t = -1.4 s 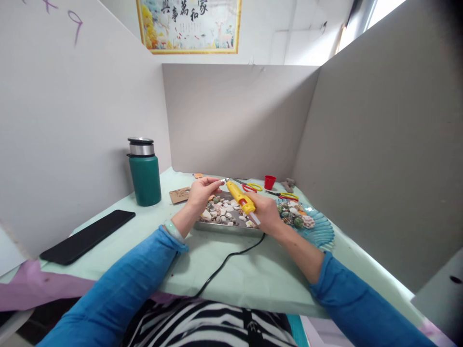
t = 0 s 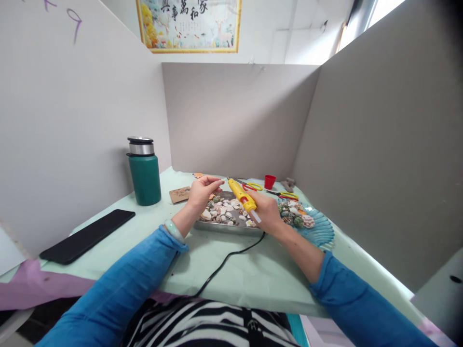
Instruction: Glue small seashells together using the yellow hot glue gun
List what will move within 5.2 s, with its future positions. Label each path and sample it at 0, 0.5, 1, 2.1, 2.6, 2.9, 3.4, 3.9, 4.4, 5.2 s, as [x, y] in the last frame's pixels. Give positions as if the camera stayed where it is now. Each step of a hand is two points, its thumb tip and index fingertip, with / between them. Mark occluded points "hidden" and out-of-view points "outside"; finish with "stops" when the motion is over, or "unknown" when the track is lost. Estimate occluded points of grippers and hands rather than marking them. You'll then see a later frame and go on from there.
yellow hot glue gun: [242, 196] [241, 197] [240, 197] [240, 198] [240, 198] [239, 197] [244, 203] [239, 214] stops
small flat seashell: [223, 181] [223, 180] [222, 181] [221, 182] [222, 182] [221, 183] [215, 180] [213, 175] [211, 172] [225, 182]
left hand: [223, 181]/[221, 181] [223, 181]/[220, 181] [223, 181]/[221, 181] [223, 182]/[220, 182] [223, 182]/[221, 182] [223, 182]/[220, 183] [217, 182]/[214, 183] [213, 177]/[209, 177] [209, 175]/[206, 174] [223, 183]/[222, 184]
right hand: [247, 204]/[241, 196] [245, 206]/[240, 197] [243, 207]/[238, 197] [245, 206]/[240, 197] [245, 206]/[240, 198] [243, 208]/[239, 199] [242, 211]/[247, 207] [222, 203]/[222, 201] [213, 198]/[213, 198] [242, 180]/[241, 181]

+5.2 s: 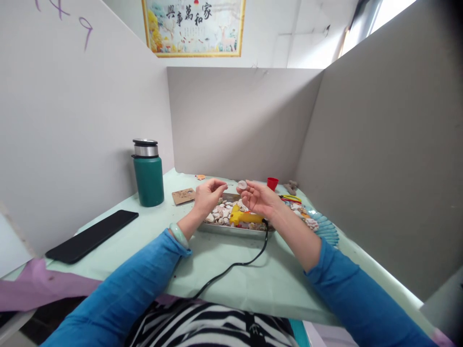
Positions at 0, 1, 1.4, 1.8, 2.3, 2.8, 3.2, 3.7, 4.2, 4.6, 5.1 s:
small gray patterned seashell: [242, 184] [240, 184] [237, 187] stops
left hand: [226, 186]/[225, 186] [229, 190]/[230, 190] [229, 189]/[229, 190] [228, 192]/[231, 191] [228, 192]/[232, 192] [228, 192]/[232, 192] [228, 192]/[232, 191] [228, 187]/[229, 187] [228, 189]/[231, 188] stops
right hand: [245, 182]/[244, 184] [242, 183]/[243, 182] [242, 190]/[236, 191] [242, 193]/[234, 188] [242, 193]/[232, 188] [243, 194]/[232, 188] [242, 193]/[232, 189] [234, 198]/[237, 190] [232, 198]/[235, 198] [237, 192]/[234, 190] [238, 192]/[233, 189]

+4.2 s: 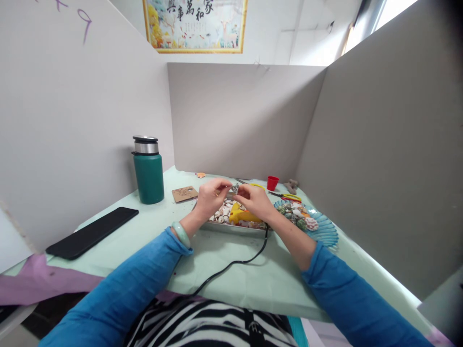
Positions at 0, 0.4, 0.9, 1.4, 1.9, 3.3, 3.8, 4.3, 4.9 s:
left hand: [229, 187]/[232, 186] [231, 190]/[235, 189] [232, 188]/[232, 189] [231, 190]/[230, 193] [231, 191]/[231, 194] [230, 190]/[229, 193] [231, 195]/[231, 197] [230, 188]/[230, 189] [236, 196]/[233, 190]
right hand: [233, 196]/[236, 197] [238, 190]/[235, 189] [238, 191]/[234, 187] [238, 193]/[235, 190] [238, 194]/[234, 191] [238, 195]/[234, 192] [237, 196]/[234, 198] [238, 194]/[238, 196] [238, 192]/[237, 194]

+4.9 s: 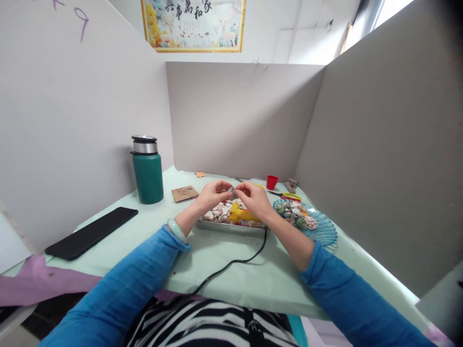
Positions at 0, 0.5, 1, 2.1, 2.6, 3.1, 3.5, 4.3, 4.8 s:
left hand: [235, 195]/[232, 189] [234, 197]/[232, 190] [235, 190]/[231, 189] [232, 186]/[231, 191] [232, 184]/[232, 190] [236, 189]/[236, 190] [233, 186]/[233, 192] [230, 184]/[229, 188] [236, 191]/[236, 189]

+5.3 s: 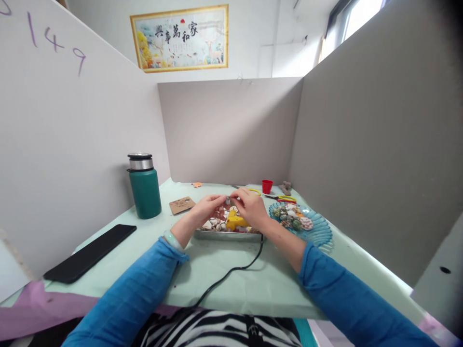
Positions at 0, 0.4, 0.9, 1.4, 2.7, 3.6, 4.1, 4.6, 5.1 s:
left hand: [227, 197]/[231, 203] [227, 196]/[229, 201] [231, 204]/[231, 200] [230, 203]/[230, 200] [226, 197]/[224, 192] [227, 203]/[228, 192] [230, 198]/[226, 195] stops

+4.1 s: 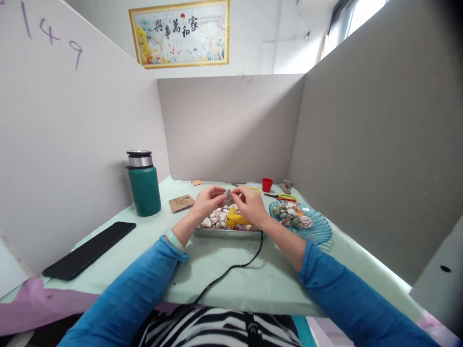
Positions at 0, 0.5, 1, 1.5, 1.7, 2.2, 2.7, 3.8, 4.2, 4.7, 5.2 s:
small flat seashell: [228, 195] [228, 197] [228, 195] [227, 196] [227, 196] [239, 195] [276, 211] [277, 213] [278, 213] hidden hidden
small gray patterned seashell: [229, 194] [229, 196] [229, 194] [229, 194] [229, 195] [241, 194] [278, 210] [279, 212] [279, 212] hidden hidden
left hand: [230, 196]/[226, 193] [227, 200]/[228, 195] [227, 198]/[228, 195] [226, 198]/[228, 193] [226, 197]/[228, 193] [227, 195]/[229, 193] [224, 195]/[226, 195] [224, 197]/[228, 196] [225, 197]/[228, 197] [218, 196]/[220, 197] [204, 204]/[207, 205]
right hand: [234, 194]/[233, 197] [233, 193]/[235, 201] [234, 194]/[233, 194] [233, 198]/[229, 191] [232, 198]/[229, 192] [242, 197]/[241, 193] [279, 215]/[276, 213] [280, 214]/[278, 213] [279, 215]/[279, 215] [273, 207]/[273, 209] [243, 201]/[241, 203]

